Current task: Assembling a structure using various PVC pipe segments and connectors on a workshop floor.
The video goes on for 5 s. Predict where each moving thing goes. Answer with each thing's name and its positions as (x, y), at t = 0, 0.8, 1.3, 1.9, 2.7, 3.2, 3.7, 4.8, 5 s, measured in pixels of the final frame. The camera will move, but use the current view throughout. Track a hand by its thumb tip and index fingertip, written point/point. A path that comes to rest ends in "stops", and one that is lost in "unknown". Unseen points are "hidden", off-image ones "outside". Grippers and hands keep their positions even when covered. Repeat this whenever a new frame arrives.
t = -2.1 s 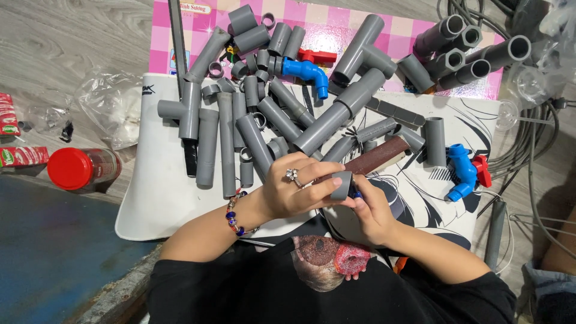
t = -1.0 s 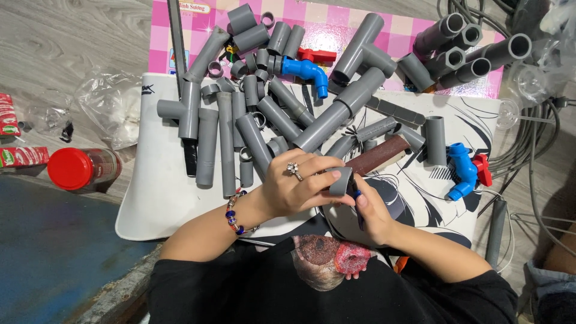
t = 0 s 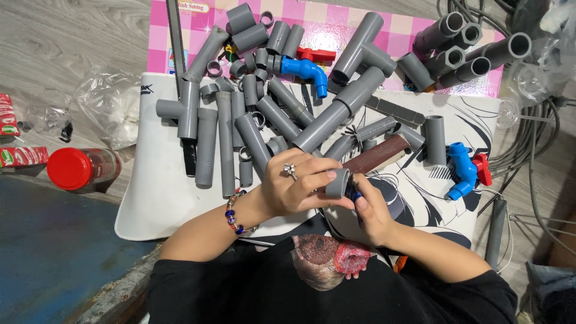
right hand: (362, 196)/(339, 186) (358, 193)/(338, 179) (352, 193)/(341, 177) (360, 202)/(347, 177) (352, 201)/(348, 172) (344, 208)/(354, 177) (347, 206)/(353, 179) (350, 197)/(342, 181) (360, 198)/(346, 181)

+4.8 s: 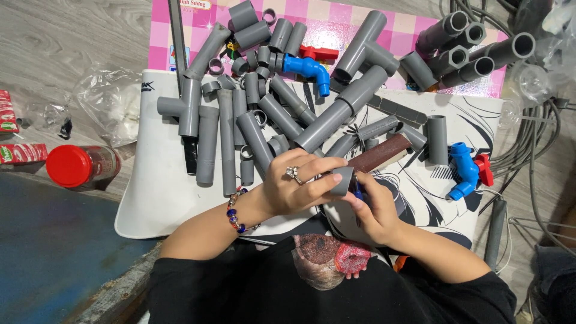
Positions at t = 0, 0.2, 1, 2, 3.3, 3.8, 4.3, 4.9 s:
blue-handled cutting pliers: (358, 190) (361, 193) (350, 200) (348, 202) (344, 205) stops
left hand: (349, 192)/(339, 178) (350, 199)/(338, 174) (340, 195)/(341, 155) (347, 195)/(344, 163) stops
right hand: (351, 197)/(343, 181) (361, 198)/(347, 181) (345, 217)/(341, 182) (340, 215)/(339, 180) (337, 214)/(337, 180) (335, 215)/(337, 180) stops

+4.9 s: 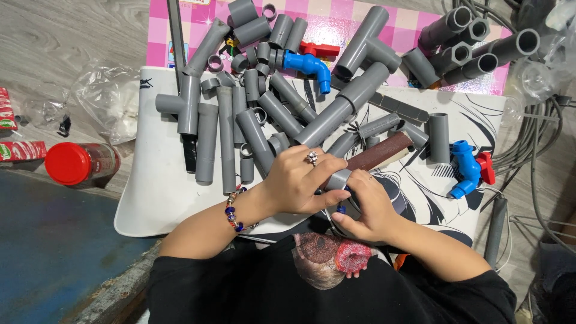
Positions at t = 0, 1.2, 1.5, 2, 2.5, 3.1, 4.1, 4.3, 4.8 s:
blue-handled cutting pliers: (342, 206) (360, 197) (347, 195) (361, 196) (355, 183) (367, 192) (356, 198) (356, 199) (360, 199)
left hand: (348, 197)/(346, 165) (350, 197)/(345, 158) (346, 194)/(341, 154) (344, 193)/(338, 153) (347, 195)/(341, 156) (351, 196)/(344, 161) (352, 194)/(350, 163) stops
right hand: (332, 214)/(337, 180) (351, 211)/(352, 174) (336, 203)/(342, 166) (353, 207)/(363, 173) (332, 189)/(353, 165) (342, 198)/(367, 178) (333, 202)/(349, 175) (334, 203)/(348, 174) (340, 205)/(352, 176)

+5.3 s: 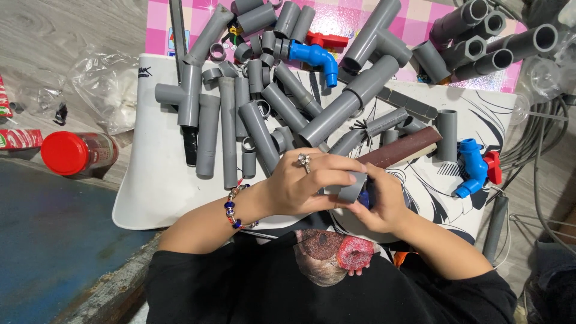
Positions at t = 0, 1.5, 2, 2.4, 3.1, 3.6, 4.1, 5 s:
short gray PVC pipe ring: (352, 187) (352, 191) (351, 187) (353, 174) (353, 179) (345, 163) (349, 168) (350, 183)
blue-handled cutting pliers: (365, 195) (365, 199) (364, 196) (359, 196) (367, 190) (369, 184) stops
left hand: (357, 205)/(353, 178) (355, 204)/(350, 187) (356, 202)/(352, 180) (360, 189)/(357, 158) (356, 194)/(357, 172) (352, 182)/(355, 159) (348, 185)/(351, 174) (349, 206)/(342, 172)
right hand: (348, 205)/(357, 170) (351, 211)/(356, 176) (349, 207)/(353, 172) (342, 200)/(348, 172) (349, 200)/(363, 166) (354, 192)/(366, 154) (359, 198)/(366, 156) (356, 195)/(367, 160)

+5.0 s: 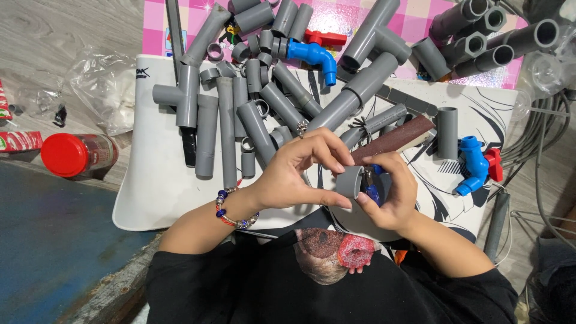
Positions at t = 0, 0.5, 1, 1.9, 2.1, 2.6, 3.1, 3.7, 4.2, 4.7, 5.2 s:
short gray PVC pipe ring: (349, 182) (350, 178) (349, 173) (348, 175) (347, 174) (345, 172) (341, 159) (339, 159) (335, 161) stops
blue-handled cutting pliers: (371, 184) (370, 181) (368, 183) (368, 183) (365, 183) (361, 188) (361, 184) (359, 184) (355, 187) (354, 187) (358, 185)
left hand: (348, 205)/(341, 171) (348, 197)/(339, 169) (348, 193)/(341, 163) (350, 195)/(341, 164) (350, 194)/(341, 163) (351, 193)/(342, 163) (346, 175)/(340, 152) (346, 174)/(339, 151) (346, 171)/(341, 153) stops
right hand: (356, 193)/(366, 158) (355, 189)/(359, 161) (355, 191)/(360, 164) (355, 193)/(361, 162) (354, 192)/(358, 163) (346, 194)/(351, 165) (350, 194)/(354, 168) (348, 195)/(354, 169) (340, 197)/(346, 168) (337, 196)/(343, 166) (345, 195)/(352, 164)

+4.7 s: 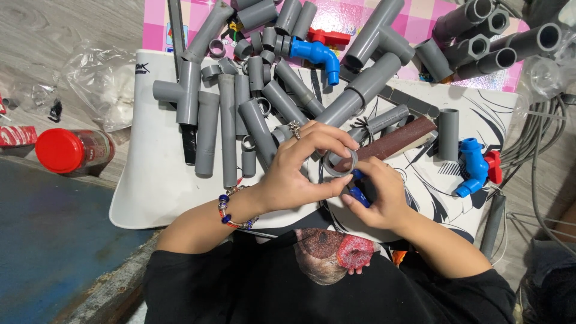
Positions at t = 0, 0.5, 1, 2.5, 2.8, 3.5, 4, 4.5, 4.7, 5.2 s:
short gray PVC pipe ring: (340, 162) (340, 161) (339, 159) (344, 166) (345, 168) (347, 170) (347, 173) (349, 176) (349, 177) (346, 168)
blue-handled cutting pliers: (356, 187) (361, 185) (358, 188) (341, 201) (340, 202) (338, 205) (338, 207) (337, 210) (336, 210) (349, 200)
left hand: (351, 173)/(348, 156) (351, 174)/(347, 157) (351, 170)/(346, 154) (352, 176)/(352, 166) (354, 178)/(354, 170) (355, 182)/(354, 174) (357, 184)/(356, 174) (358, 186)/(348, 179) (357, 186)/(350, 180) (356, 182)/(354, 173)
right hand: (339, 196)/(346, 165) (347, 195)/(355, 164) (343, 196)/(350, 167) (329, 203)/(335, 173) (327, 204)/(333, 175) (321, 206)/(325, 179) (323, 207)/(330, 184) (319, 207)/(328, 189) (321, 209)/(328, 192) (333, 201)/(343, 175)

